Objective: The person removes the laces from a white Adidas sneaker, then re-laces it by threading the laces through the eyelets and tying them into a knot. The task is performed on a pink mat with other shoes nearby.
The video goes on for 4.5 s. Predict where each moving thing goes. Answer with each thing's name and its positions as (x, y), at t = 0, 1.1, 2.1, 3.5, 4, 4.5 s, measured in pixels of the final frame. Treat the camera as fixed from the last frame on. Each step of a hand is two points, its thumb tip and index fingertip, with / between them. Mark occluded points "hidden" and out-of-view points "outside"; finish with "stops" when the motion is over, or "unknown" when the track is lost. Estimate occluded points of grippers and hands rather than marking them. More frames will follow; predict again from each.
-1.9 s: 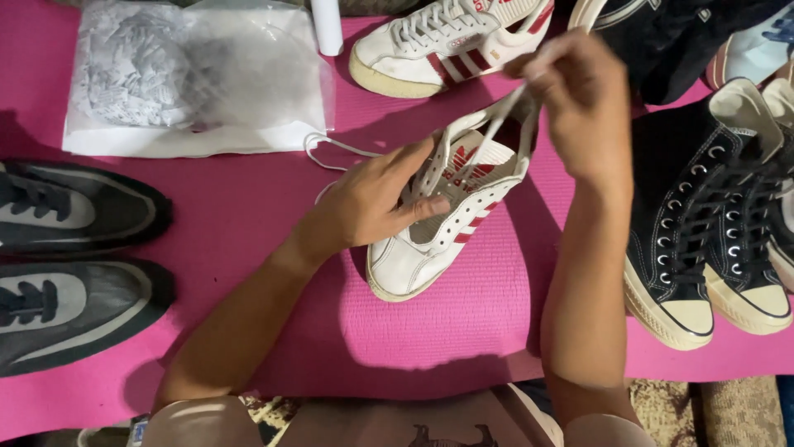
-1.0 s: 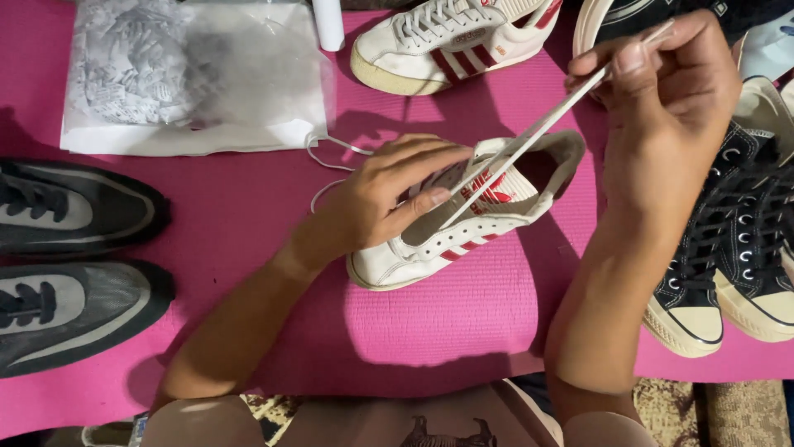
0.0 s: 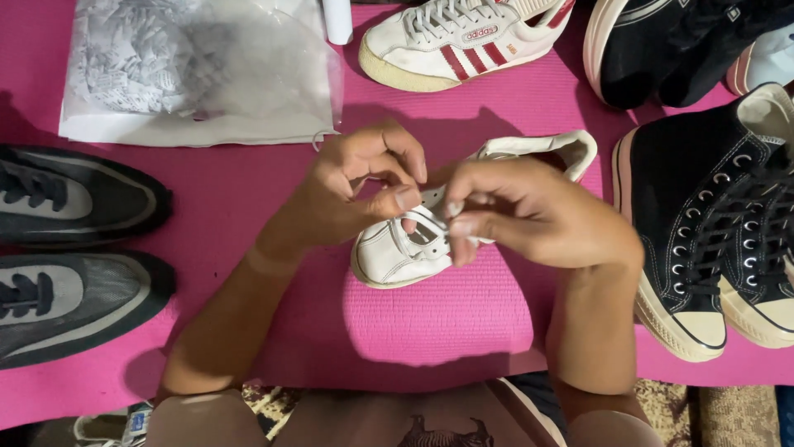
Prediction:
white shoelace: (424, 220) (409, 211) (400, 188) (404, 161) (395, 204) (403, 185)
left hand: (420, 195)/(425, 181) (417, 174)/(437, 158) (384, 259)/(320, 234) (387, 150)/(395, 163) (381, 159)/(405, 152) (388, 272)/(378, 275)
right hand: (453, 227)/(456, 236) (420, 242)/(426, 243) (473, 198)/(468, 206) (493, 178)/(494, 185) (410, 230)/(408, 231) (432, 215)/(437, 217)

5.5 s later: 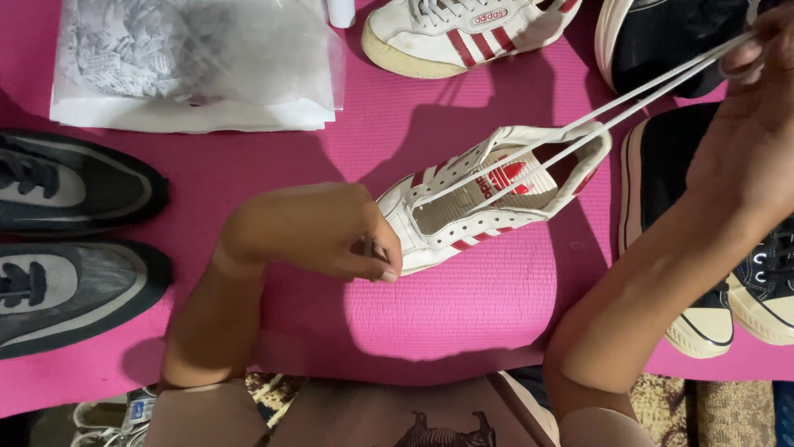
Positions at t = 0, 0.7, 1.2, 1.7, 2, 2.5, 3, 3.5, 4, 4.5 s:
white Adidas sneaker with red stripes: (478, 201) (485, 199) (487, 199) (481, 208) (486, 216) (491, 205) (500, 210) stops
white shoelace: (564, 143) (568, 123) (575, 117) (580, 120) (559, 125) (513, 106) (654, 123) (562, 182) (523, 137) (482, 115)
left hand: (390, 279)/(392, 284) (475, 263)/(472, 138) (470, 242)/(474, 150) (484, 263)/(462, 139) (477, 224)/(453, 129) (470, 181)/(452, 113) (493, 230)/(504, 144) (484, 251)/(499, 238) (467, 228)/(476, 244) (430, 188)/(444, 212)
right hand: (778, 28)/(759, 37) (753, 7)/(755, 24) (750, 2)/(746, 31) (785, 9)/(763, 29) (596, 33)/(604, 34) outside (766, 114)/(754, 105) (605, 235)/(604, 190) (577, 152)/(569, 146) (545, 100)/(546, 94)

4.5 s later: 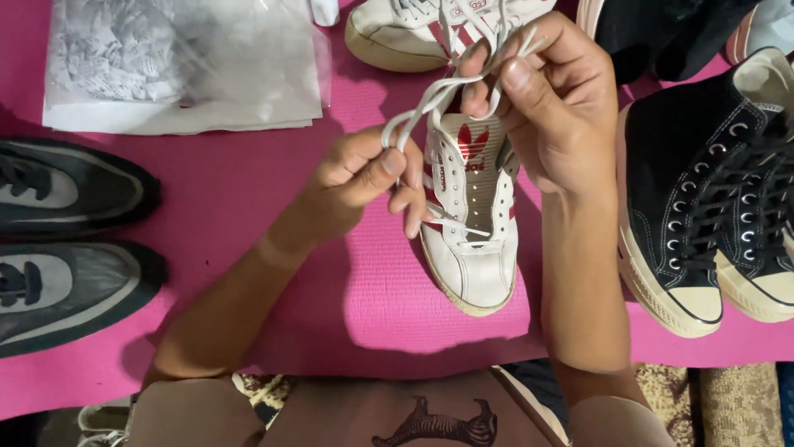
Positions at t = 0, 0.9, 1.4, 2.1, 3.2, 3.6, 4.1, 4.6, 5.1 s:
white shoelace: (447, 89) (351, 131) (293, 134) (343, 200) (426, 227) (430, 227) (433, 231) (435, 228) (439, 208)
left hand: (401, 166)/(418, 190) (165, 24)/(209, 54) (86, 6)/(103, 36) (232, 46)/(237, 120) (413, 216)/(407, 227) (416, 218)/(410, 230) (428, 225)/(404, 232) (433, 221)/(430, 231) (424, 202)/(411, 218)
right hand: (505, 69)/(508, 65) (402, 137)/(401, 135) (416, 143)/(414, 140) (446, 280)/(428, 264) (462, 243)/(466, 240) (471, 238)/(484, 245) (448, 238)/(470, 237) (447, 245)/(470, 221) (541, 227)/(544, 205)

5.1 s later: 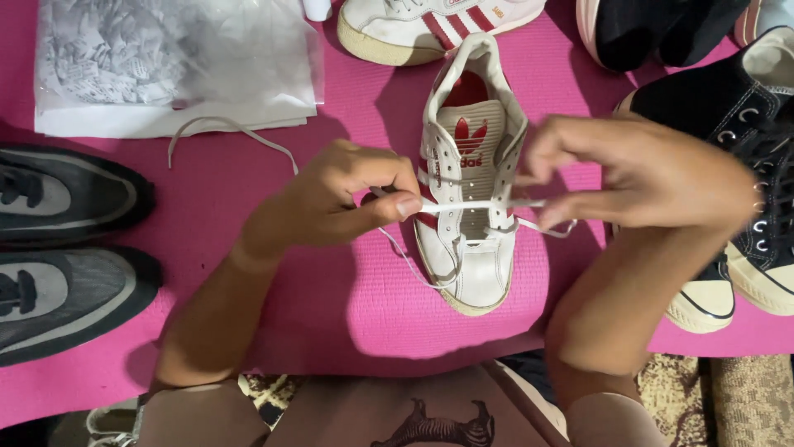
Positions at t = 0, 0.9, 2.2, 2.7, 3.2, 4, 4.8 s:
white Adidas sneaker with red stripes: (469, 179) (469, 179) (472, 173) (471, 175) (470, 176) (468, 175) (435, 161)
white shoelace: (434, 207) (436, 213) (448, 229) (449, 233) (451, 236) (445, 231) (424, 222)
left hand: (417, 201)/(405, 218) (427, 205)/(422, 218) (440, 229)/(442, 230) (446, 229)/(440, 234) (454, 225)/(439, 227) (445, 213)/(432, 229) (421, 151)/(417, 160)
right hand: (541, 224)/(543, 201) (455, 223)/(476, 216) (477, 204)/(464, 193) (480, 199)/(464, 171) (481, 194)/(475, 170) (471, 209)/(470, 239) (432, 210)/(441, 218)

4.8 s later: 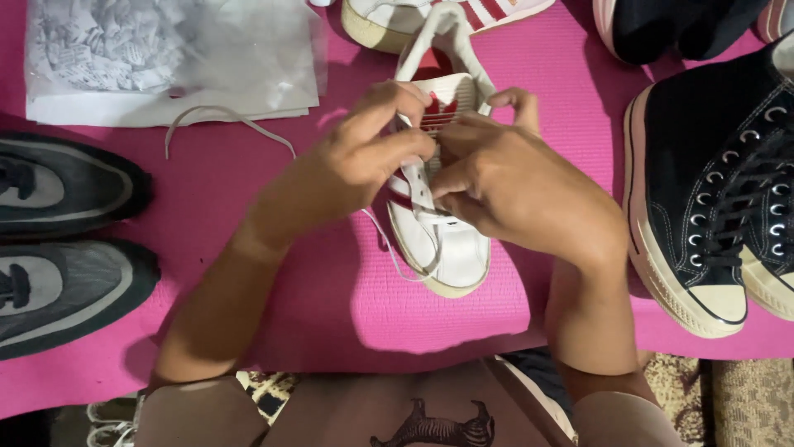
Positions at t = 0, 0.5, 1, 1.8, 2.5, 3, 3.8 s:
white shoelace: (428, 223) (442, 210) (486, 155) (403, 216) (380, 206) (414, 211) (418, 214)
left hand: (426, 150)/(422, 158) (403, 152)/(414, 170) (392, 155)/(403, 173) (384, 238)/(361, 238) (302, 142)/(311, 192) (426, 179)/(433, 169) (423, 186)/(427, 189)
right hand: (437, 210)/(445, 219) (482, 184)/(471, 174) (690, 15)/(688, 36) (458, 201)/(439, 196) (490, 172)/(479, 174) (469, 178)/(462, 179) (473, 146)/(460, 151)

